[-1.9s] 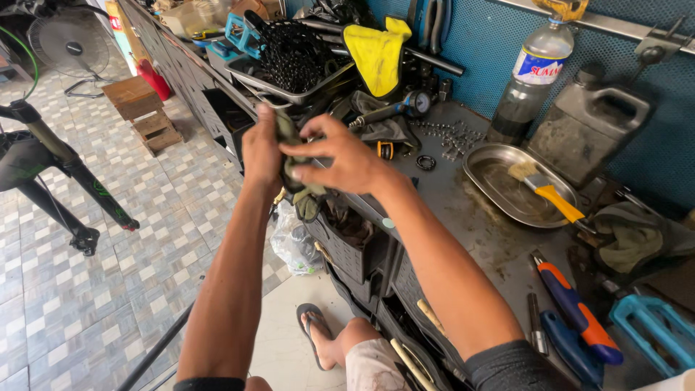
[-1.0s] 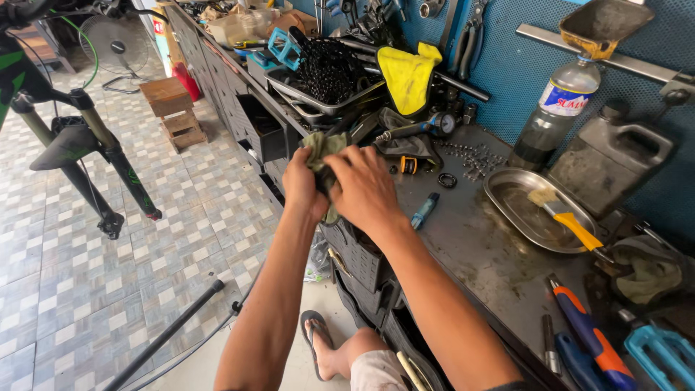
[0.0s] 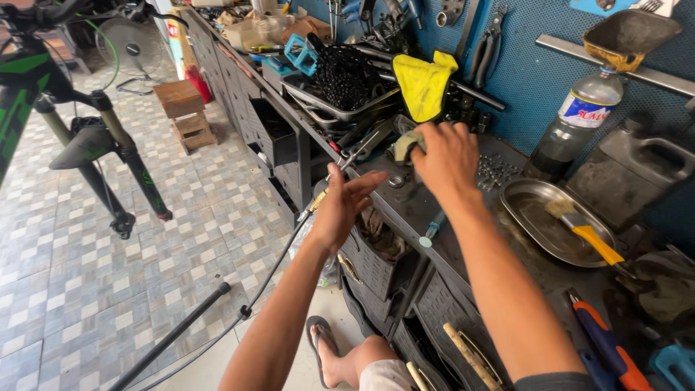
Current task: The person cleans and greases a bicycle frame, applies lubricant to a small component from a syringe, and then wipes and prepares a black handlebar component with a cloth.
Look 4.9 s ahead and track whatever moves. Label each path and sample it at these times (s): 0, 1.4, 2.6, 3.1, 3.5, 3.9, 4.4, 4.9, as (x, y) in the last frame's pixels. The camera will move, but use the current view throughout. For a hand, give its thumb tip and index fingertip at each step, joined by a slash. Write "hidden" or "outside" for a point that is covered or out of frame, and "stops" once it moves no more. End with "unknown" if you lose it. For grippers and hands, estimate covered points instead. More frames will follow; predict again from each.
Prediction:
dirty olive-green rag: (408, 144) (438, 200) stops
black crank arm with spindle and blue pedal: (673, 367) (673, 367) outside (332, 156) (254, 282) (281, 276) (296, 286) (342, 261)
yellow-green cloth with grey backing: (427, 148) (427, 148) (427, 148) (427, 148) (450, 147) (424, 148) (458, 119) (452, 115)
left hand: (330, 166)/(382, 176) (615, 283)/(622, 270) outside (347, 166)/(319, 149) (257, 308)/(240, 291) (295, 300)/(273, 292) (321, 305)/(294, 297) (355, 289)/(342, 273)
right hand: (414, 151)/(419, 135) outside outside (556, 139)/(538, 110) (466, 141)/(467, 139) (430, 147)/(440, 138) (466, 60)/(466, 66) (478, 36)/(461, 44)

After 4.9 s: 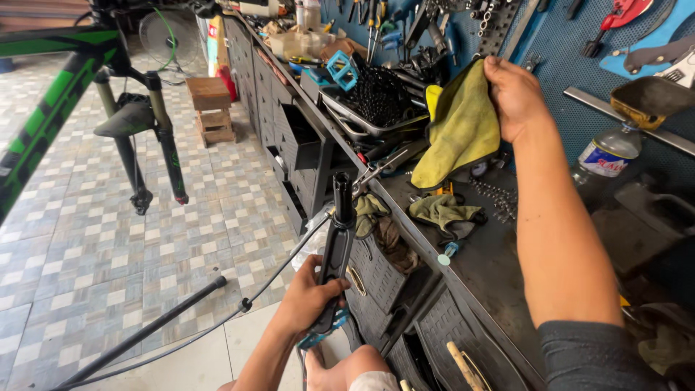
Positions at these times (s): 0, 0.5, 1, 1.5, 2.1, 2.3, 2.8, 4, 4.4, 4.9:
black crank arm with spindle and blue pedal: (336, 255) (254, 291) (211, 344) (192, 363) (184, 354) (172, 368) (197, 334) (216, 360) (210, 367) (154, 371)
yellow-green cloth with grey backing: (460, 128) (366, 187) (229, 310) (221, 324) (207, 311) (229, 354) (230, 315) (250, 334) (261, 374) (295, 345)
left hand: (342, 281)/(333, 266) (277, 304)/(263, 283) (239, 370)/(209, 339) (229, 369)/(218, 345) (190, 371)/(176, 347) (170, 382)/(162, 359) (202, 347)/(188, 342) (239, 372)/(232, 381) outside/(217, 377) (201, 378)/(208, 375)
right hand: (492, 55)/(475, 61) (403, 166)/(388, 143) (229, 285)/(225, 256) (226, 327)/(221, 315) (208, 316)/(206, 298) (208, 365)/(208, 344) (222, 316)/(225, 286) (265, 346)/(229, 327) (259, 350)/(242, 342) (294, 346)/(276, 318)

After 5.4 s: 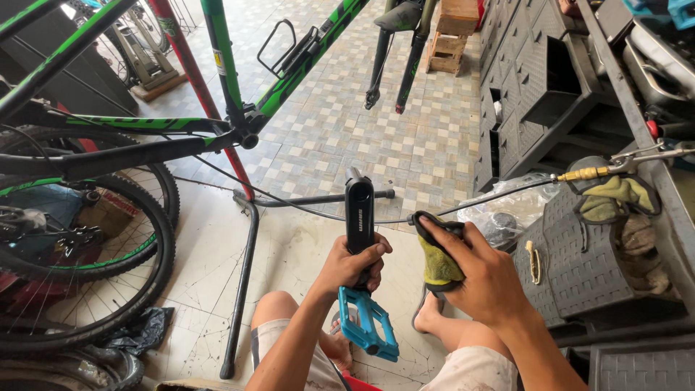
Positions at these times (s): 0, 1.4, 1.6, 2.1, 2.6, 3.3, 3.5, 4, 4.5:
black crank arm with spindle and blue pedal: (359, 223) (394, 214) (392, 237) (411, 239) (434, 201) (414, 205) (422, 198) (415, 199) (415, 256)
yellow-green cloth with grey backing: (439, 255) (407, 239) (401, 228) (410, 244) (417, 231) (409, 254) (404, 239) (415, 221) (423, 231)
left hand: (384, 247)/(387, 250) (399, 262)/(397, 250) (400, 275)/(398, 275) (411, 279)/(407, 271) (414, 273)/(406, 250) (401, 252)/(395, 234) (398, 266)/(397, 239) (403, 275)/(397, 251) (431, 310)/(405, 275)
right hand: (435, 272)/(424, 220) (412, 234)/(435, 197) (396, 231)/(422, 196) (425, 233)/(418, 230) (422, 235)/(421, 226) (408, 254)/(406, 241) (399, 238)/(400, 230) (412, 221)/(414, 211) (413, 237)/(420, 222)

